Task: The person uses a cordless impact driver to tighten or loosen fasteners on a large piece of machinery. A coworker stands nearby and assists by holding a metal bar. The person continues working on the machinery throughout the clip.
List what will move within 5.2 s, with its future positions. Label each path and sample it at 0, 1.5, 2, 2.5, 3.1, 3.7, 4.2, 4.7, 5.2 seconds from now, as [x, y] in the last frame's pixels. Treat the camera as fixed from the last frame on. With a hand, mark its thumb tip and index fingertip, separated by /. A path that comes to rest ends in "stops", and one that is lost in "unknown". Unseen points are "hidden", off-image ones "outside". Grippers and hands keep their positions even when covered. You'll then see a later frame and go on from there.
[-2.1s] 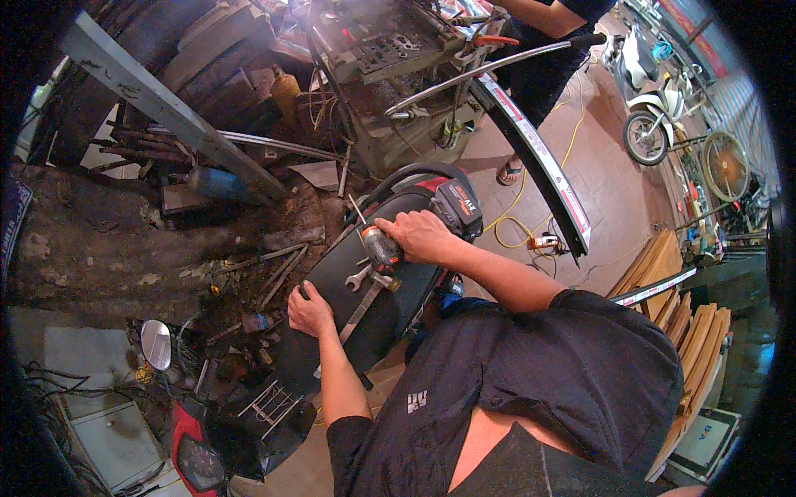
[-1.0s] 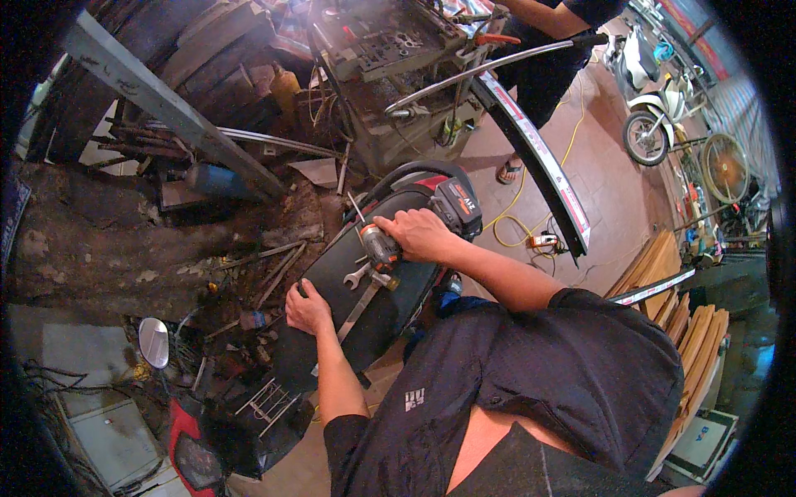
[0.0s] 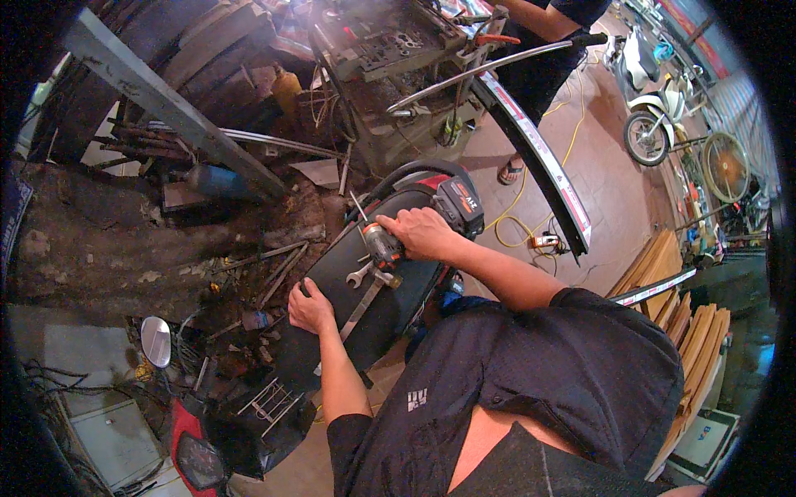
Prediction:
right hand: [408, 242]/[381, 217] [402, 237]/[386, 203] [402, 242]/[422, 192] [420, 253]/[421, 208] stops

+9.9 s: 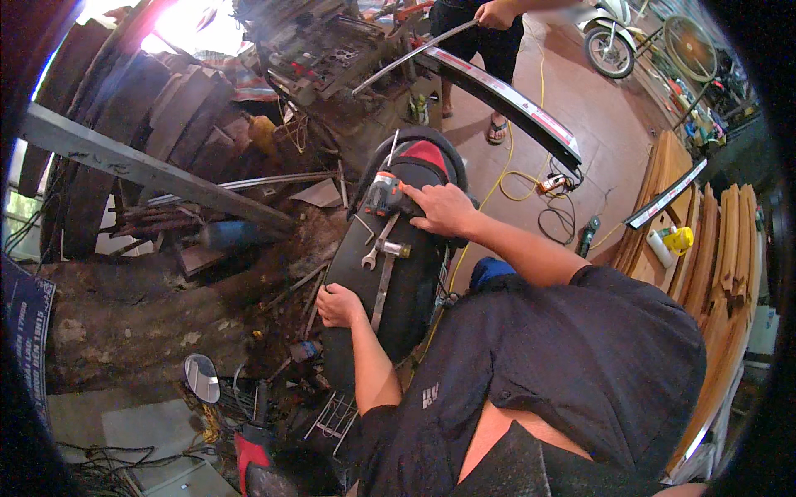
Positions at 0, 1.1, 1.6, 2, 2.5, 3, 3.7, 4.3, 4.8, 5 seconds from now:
left hand: [329, 287]/[324, 289] [329, 301]/[323, 302] [328, 305]/[322, 305] [328, 304]/[323, 305] [326, 301]/[320, 301] [321, 302]/[315, 302] [325, 300]/[319, 302] stops
right hand: [416, 222]/[405, 184] [424, 236]/[405, 195] [423, 233]/[405, 194] [420, 230]/[404, 194] stops

